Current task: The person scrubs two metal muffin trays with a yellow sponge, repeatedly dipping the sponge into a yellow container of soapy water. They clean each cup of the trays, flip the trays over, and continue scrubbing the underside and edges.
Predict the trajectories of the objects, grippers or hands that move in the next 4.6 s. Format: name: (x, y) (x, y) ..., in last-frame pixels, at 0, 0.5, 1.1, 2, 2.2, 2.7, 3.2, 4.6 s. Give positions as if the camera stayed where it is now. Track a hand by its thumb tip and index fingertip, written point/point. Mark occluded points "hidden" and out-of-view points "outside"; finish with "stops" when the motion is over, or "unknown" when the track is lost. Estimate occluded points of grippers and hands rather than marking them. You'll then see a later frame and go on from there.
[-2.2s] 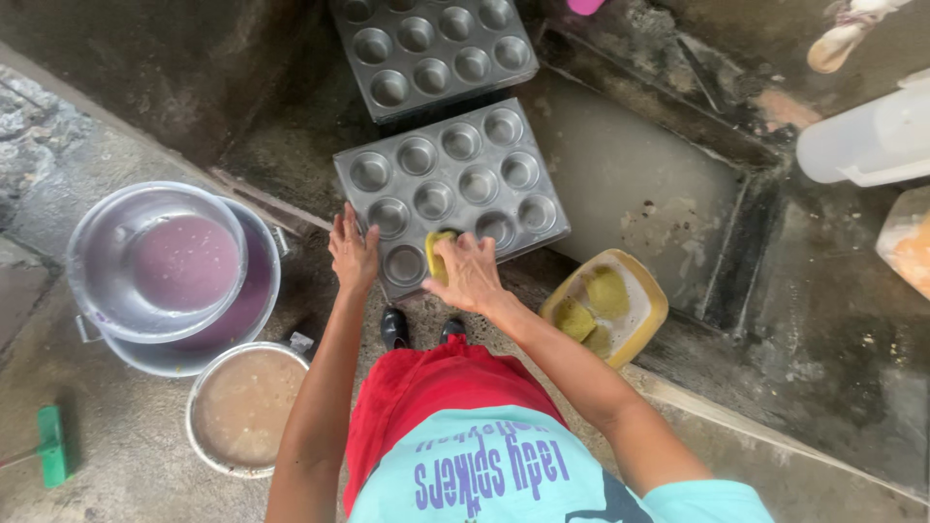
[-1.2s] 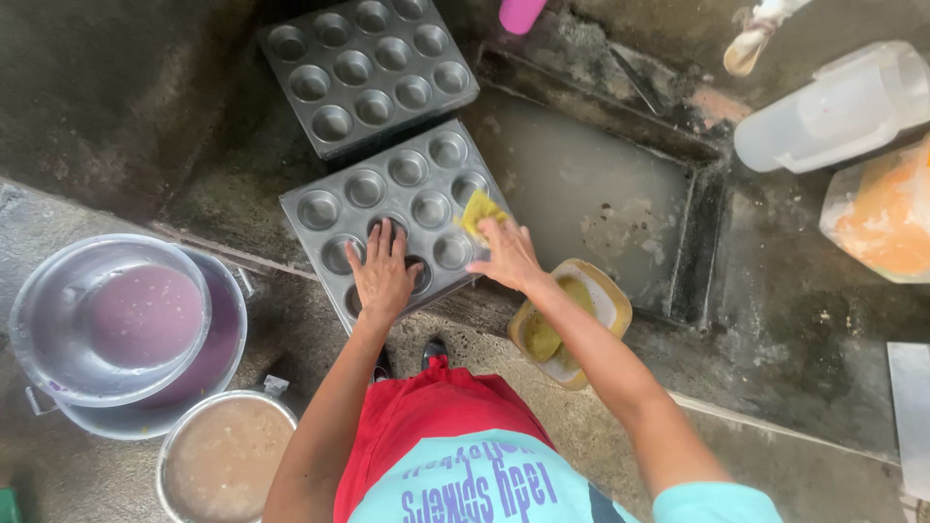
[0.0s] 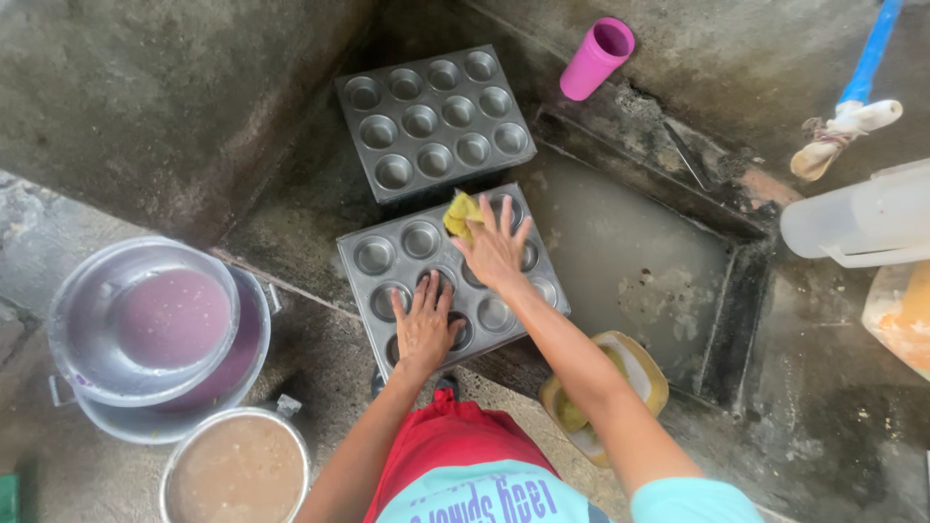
yellow sponge with green scouring side: (462, 215) (428, 230) (391, 249) (467, 280) (490, 290) (570, 283) (524, 273) (646, 353)
metal muffin tray: (452, 279) (456, 277) (459, 277) (452, 273) (454, 272) (475, 225) (457, 212) (452, 108)
left hand: (463, 320)/(448, 279) (461, 321)/(445, 280) (463, 315)/(450, 279) (376, 297)/(352, 291) (377, 292)/(356, 292) (384, 268)/(387, 267) (389, 247)/(382, 238) (604, 367)/(618, 351)
right hand: (456, 243)/(468, 224) (427, 258)/(434, 240) (393, 278)/(400, 264) (469, 284)/(474, 288) (493, 290)/(493, 286) (577, 285)/(576, 280) (532, 276)/(531, 273) (640, 379)/(645, 368)

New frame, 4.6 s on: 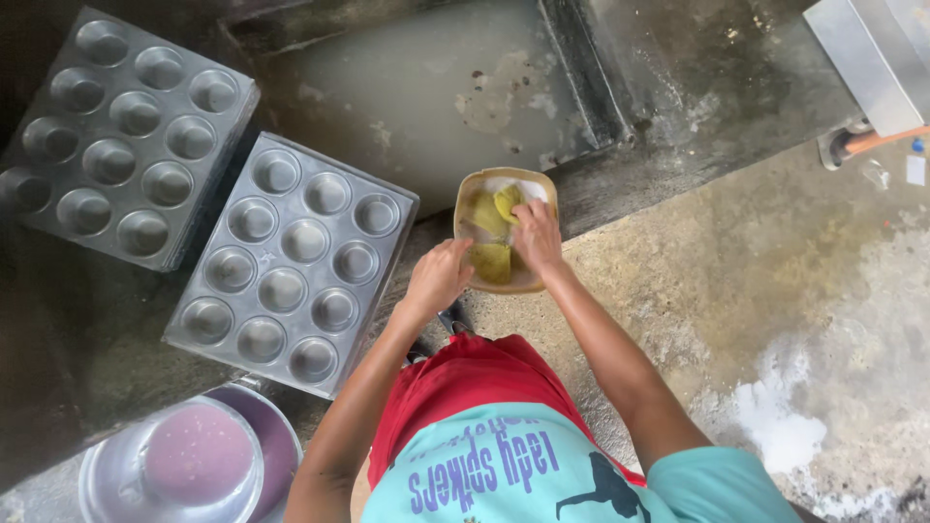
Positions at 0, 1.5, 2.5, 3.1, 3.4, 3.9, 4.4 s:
yellow sponge with green scouring side: (507, 203) (310, 194) (275, 186) (249, 206) (222, 231) (284, 271) (333, 280)
metal muffin tray: (294, 263) (270, 282) (271, 288) (275, 294) (278, 295) (274, 299) (269, 290)
left hand: (466, 267)/(467, 242) (322, 315)/(277, 298) stops
right hand: (520, 228)/(516, 217) (315, 224)/(320, 203) (289, 196)/(294, 188) (262, 225)/(259, 216) (244, 245)/(235, 240) (303, 282)/(298, 277) (348, 310)/(354, 285)

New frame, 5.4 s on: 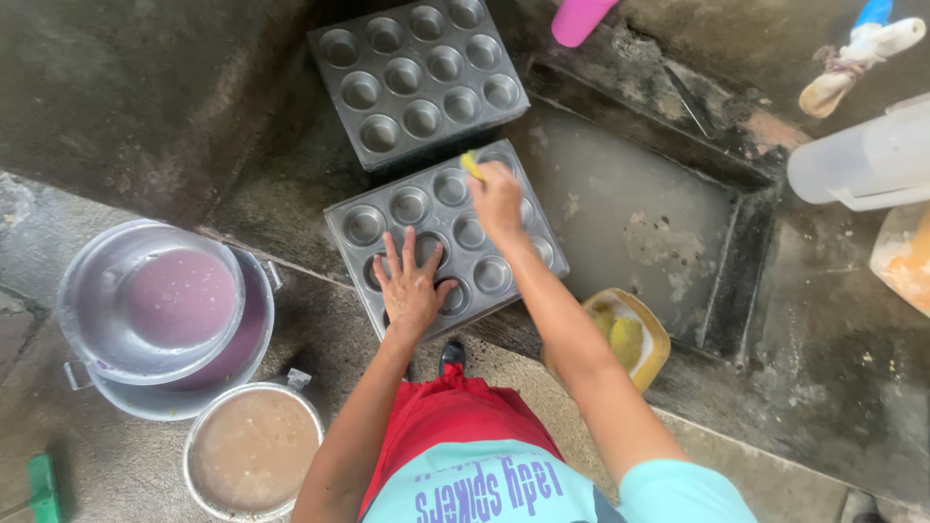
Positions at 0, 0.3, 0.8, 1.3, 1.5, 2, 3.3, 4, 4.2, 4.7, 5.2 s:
yellow sponge with green scouring side: (472, 166) (428, 191) (433, 183) (443, 177) (425, 224) (400, 260) (399, 214) (352, 235) (353, 225) (403, 204) (412, 217)
left hand: (456, 285)/(441, 247) (455, 285)/(442, 247) (455, 289)/(443, 251) (453, 286)/(435, 250) (428, 247)/(414, 230) (401, 262)/(406, 250) (378, 279)/(337, 257) stops
right hand: (474, 185)/(478, 177) (434, 185)/(433, 174) (448, 176)/(446, 173) (457, 178)/(459, 172) (444, 229)/(445, 218) (415, 252)/(414, 248) (420, 227)/(411, 217) (362, 255)/(352, 238) (361, 250)/(361, 228) (406, 233)/(407, 218) (400, 225)/(409, 211)

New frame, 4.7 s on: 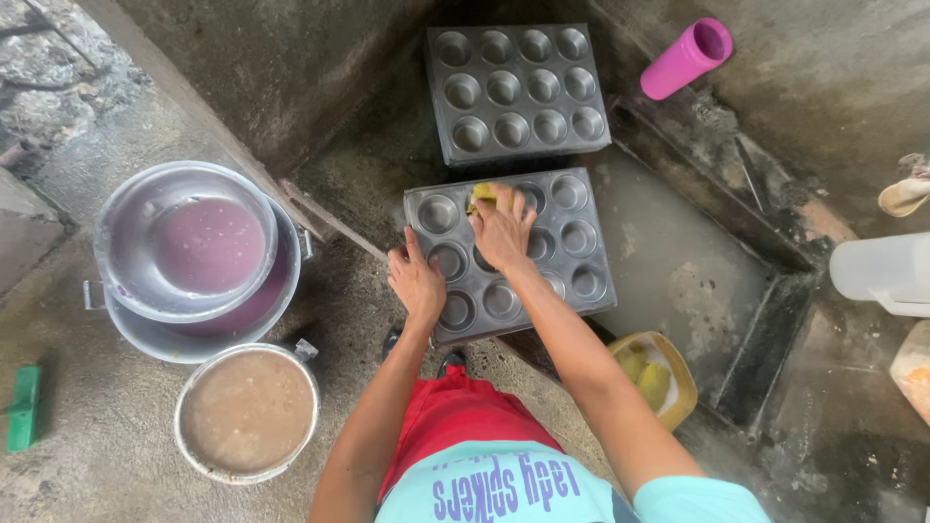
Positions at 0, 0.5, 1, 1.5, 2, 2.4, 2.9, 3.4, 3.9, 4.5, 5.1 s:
yellow sponge with green scouring side: (482, 196) (487, 211) (487, 240) (451, 262) (440, 257) (445, 293) (478, 279) (460, 317) (614, 385) stops
metal muffin tray: (520, 89) (520, 89) (520, 89) (520, 89) (520, 89) (520, 89) (520, 89) (520, 89) (520, 89) (529, 86) (556, 205)
metal muffin tray: (511, 251) (511, 259) (508, 249) (516, 247) (515, 236) (512, 237) (508, 241) (507, 237) (529, 234) (529, 234) hidden
left hand: (435, 259)/(406, 228) (435, 259)/(407, 228) (437, 258)/(407, 230) (432, 262)/(423, 246) (432, 255)/(417, 241) (438, 257)/(414, 239) (432, 261)/(412, 243) (435, 256)/(413, 231) (586, 278)/(592, 253) (477, 118)/(459, 110) (487, 263)/(470, 233)
right hand: (475, 225)/(478, 211) (471, 216)/(481, 205) (489, 273)/(496, 260) (461, 280)/(465, 268) (453, 295)/(461, 295) (444, 334)/(453, 310) (493, 322)/(504, 303) (508, 341)/(503, 331) (597, 277)/(598, 266) (599, 113)/(597, 114) (638, 265)/(640, 250)

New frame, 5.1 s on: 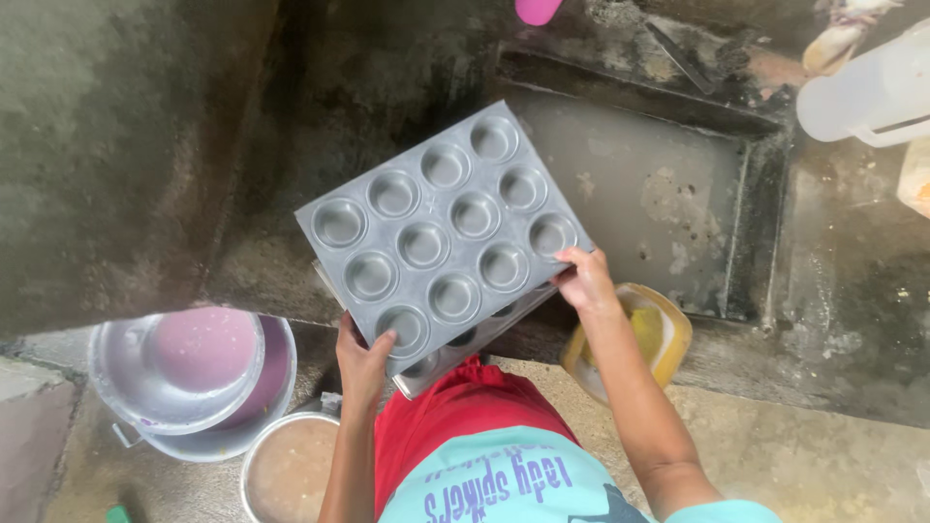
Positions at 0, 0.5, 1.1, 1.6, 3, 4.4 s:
yellow sponge with green scouring side: (604, 353) (604, 353) (597, 345) (682, 357) (333, 249) (608, 271)
metal muffin tray: (446, 232) (465, 280) (465, 280) (465, 280) (451, 282) (446, 297)
left hand: (390, 333)/(367, 304) (412, 374)/(371, 353) (606, 420)/(615, 387) (620, 417)/(642, 382) (387, 350)/(348, 340) (377, 342)/(359, 312)
right hand: (562, 251)/(561, 232) (631, 305)/(630, 299) (617, 346)/(631, 313) (693, 383)/(706, 342) (357, 268)/(352, 251) (649, 271)/(617, 266)

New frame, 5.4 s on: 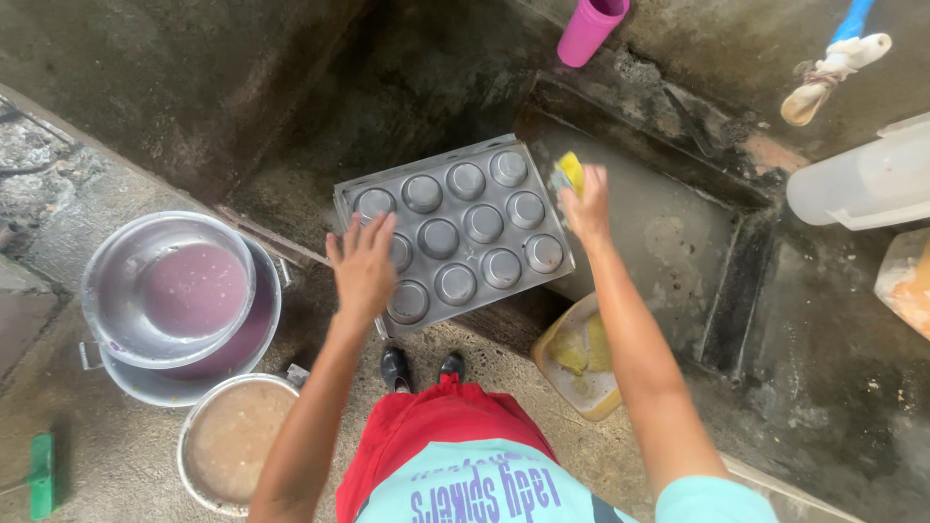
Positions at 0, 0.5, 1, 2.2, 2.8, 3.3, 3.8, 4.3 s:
yellow sponge with green scouring side: (570, 174) (385, 193) (539, 270) (379, 291) (396, 266) (517, 151) (485, 210) (503, 264)
left hand: (385, 253)/(390, 212) (448, 259)/(416, 217) (443, 251)/(401, 216) (360, 313)/(323, 293) (364, 243)/(353, 210) (363, 242)/(350, 216) stops
right hand: (564, 193)/(567, 176) (409, 189)/(403, 183) (544, 287)/(536, 280) (398, 291)/(385, 284) (429, 259)/(423, 259) (520, 160)/(516, 149) (497, 219)/(489, 212) (497, 279)/(492, 269)

